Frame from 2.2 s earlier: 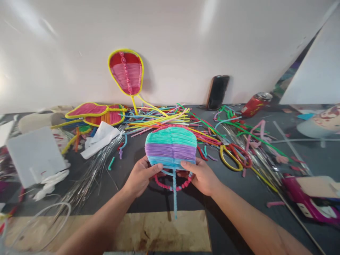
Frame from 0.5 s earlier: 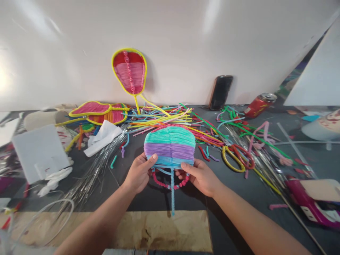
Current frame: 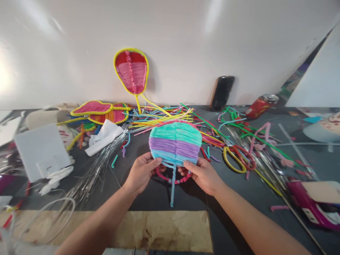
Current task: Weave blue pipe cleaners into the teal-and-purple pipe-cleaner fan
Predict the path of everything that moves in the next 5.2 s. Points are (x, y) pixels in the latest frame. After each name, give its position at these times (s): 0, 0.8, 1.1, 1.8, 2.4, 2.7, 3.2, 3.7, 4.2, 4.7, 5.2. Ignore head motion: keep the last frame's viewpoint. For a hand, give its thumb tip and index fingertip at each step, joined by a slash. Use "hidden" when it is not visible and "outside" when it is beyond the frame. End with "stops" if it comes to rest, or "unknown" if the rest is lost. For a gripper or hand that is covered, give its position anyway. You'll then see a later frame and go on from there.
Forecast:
teal, purple and blue pipe-cleaner fan: (175, 150) (170, 150) (173, 152) (175, 154) (181, 156) (181, 157) (180, 156) (177, 159) stops
left hand: (163, 159)/(163, 158) (163, 157)/(164, 157) (165, 159)/(166, 158) (170, 165)/(169, 163) (176, 173)/(174, 173) (176, 175)/(173, 174) (172, 167)/(171, 167) (162, 170)/(165, 169) (165, 173)/(167, 174) stops
right hand: (184, 163)/(181, 162) (185, 161)/(187, 149) (178, 166)/(177, 168) (180, 166)/(180, 168) (176, 169)/(177, 170) (176, 168)/(177, 170) (179, 172)/(181, 172) (176, 176)/(177, 177) (176, 175)/(177, 177) (176, 176)/(177, 177) (176, 168)/(173, 171)

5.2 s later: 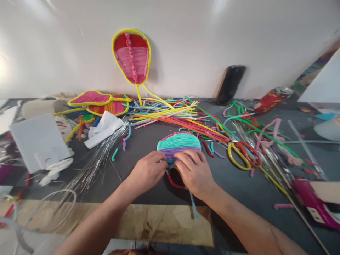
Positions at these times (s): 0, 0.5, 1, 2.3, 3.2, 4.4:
teal, purple and blue pipe-cleaner fan: (179, 154) (176, 152) (168, 148) (184, 158) stops
left hand: (165, 167)/(167, 170) (165, 164)/(167, 166) (147, 143)/(149, 143) (172, 173)/(173, 162) (172, 171)/(170, 166) (171, 167)/(172, 172)
right hand: (178, 164)/(175, 166) (169, 161)/(166, 159) (193, 150)/(195, 139) (177, 171)/(180, 176) (179, 180)/(174, 177) (179, 170)/(179, 173)

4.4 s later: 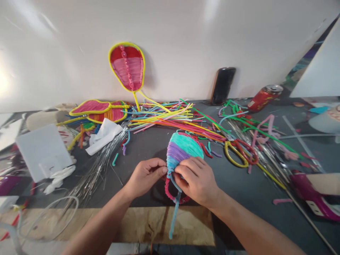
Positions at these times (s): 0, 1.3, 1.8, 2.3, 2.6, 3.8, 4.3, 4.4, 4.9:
left hand: (169, 168)/(170, 173) (163, 173)/(161, 170) (161, 169)/(166, 161) (163, 169)/(168, 162) (164, 170)/(170, 163) (164, 169)/(168, 162) (167, 173)/(171, 173) stops
right hand: (177, 171)/(177, 173) (175, 171)/(174, 174) (178, 169)/(175, 171) (179, 170)/(176, 172) (178, 171)/(174, 169) (176, 170)/(173, 167) (177, 172)/(174, 172) (177, 173)/(173, 173) (175, 170)/(176, 160)

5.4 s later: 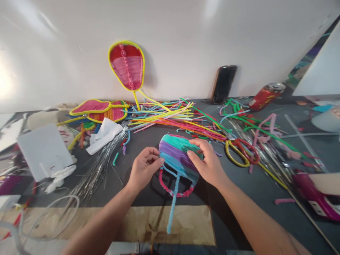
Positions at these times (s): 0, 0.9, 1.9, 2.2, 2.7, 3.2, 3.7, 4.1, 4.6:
teal, purple and blue pipe-cleaner fan: (179, 158) (174, 148) (174, 148) (179, 151) (180, 152) (181, 152) (178, 150) (175, 146) (176, 147)
left hand: (164, 159)/(159, 156) (150, 152)/(147, 141) (161, 154)/(164, 155) (166, 159)/(168, 159) (167, 160)/(168, 164) (171, 161)/(169, 167) (167, 160)/(167, 160) (156, 156)/(154, 159) (156, 156)/(156, 158)
right hand: (190, 152)/(190, 143) (188, 158)/(184, 155) (179, 173)/(178, 160) (173, 169)/(173, 169) (177, 163)/(179, 169) (172, 166)/(174, 171) (166, 183)/(166, 171) (202, 142)/(194, 138) (184, 158)/(183, 160)

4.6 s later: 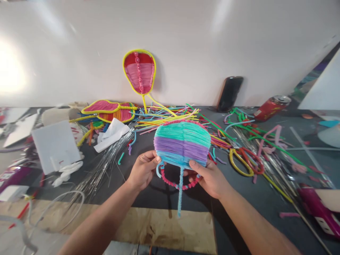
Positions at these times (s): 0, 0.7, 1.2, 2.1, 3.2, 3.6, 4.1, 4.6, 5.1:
teal, purple and blue pipe-cleaner fan: (182, 150) (187, 146) (185, 147) (190, 144) (187, 147) (185, 147) (181, 151) (179, 149) (179, 144)
left hand: (163, 158)/(162, 160) (164, 156)/(164, 153) (162, 158)/(162, 163) (168, 161)/(163, 147) (165, 158)/(163, 162) (167, 160)/(165, 165) (168, 157)/(170, 164) (167, 157)/(168, 163) (162, 151)/(168, 157)
right hand: (190, 162)/(188, 164) (192, 158)/(191, 158) (190, 160)/(188, 162) (193, 157)/(190, 159) (191, 158)/(188, 161) (192, 159)/(190, 162) (192, 163)/(188, 165) (188, 164)/(187, 163) (197, 155)/(194, 158)

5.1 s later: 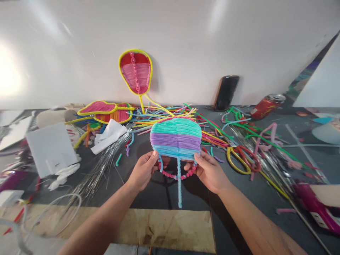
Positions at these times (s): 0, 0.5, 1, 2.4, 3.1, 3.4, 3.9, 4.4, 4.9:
teal, purple and blue pipe-cleaner fan: (176, 144) (180, 142) (179, 143) (172, 148) (168, 145) (177, 148) (186, 142) (179, 146) (186, 142)
left hand: (159, 152)/(166, 158) (164, 157)/(163, 160) (165, 157)/(165, 163) (172, 163)/(169, 171) (161, 155)/(163, 162) (163, 163)/(165, 169) (168, 162)/(168, 160) (169, 169)/(168, 171) (166, 163)/(167, 162)
right hand: (195, 154)/(191, 157) (197, 152)/(192, 153) (196, 153)/(192, 156) (177, 169)/(177, 171) (199, 150)/(197, 149) (192, 155)/(186, 163) (195, 153)/(187, 155) (189, 154)/(186, 161) (195, 155)/(187, 157)

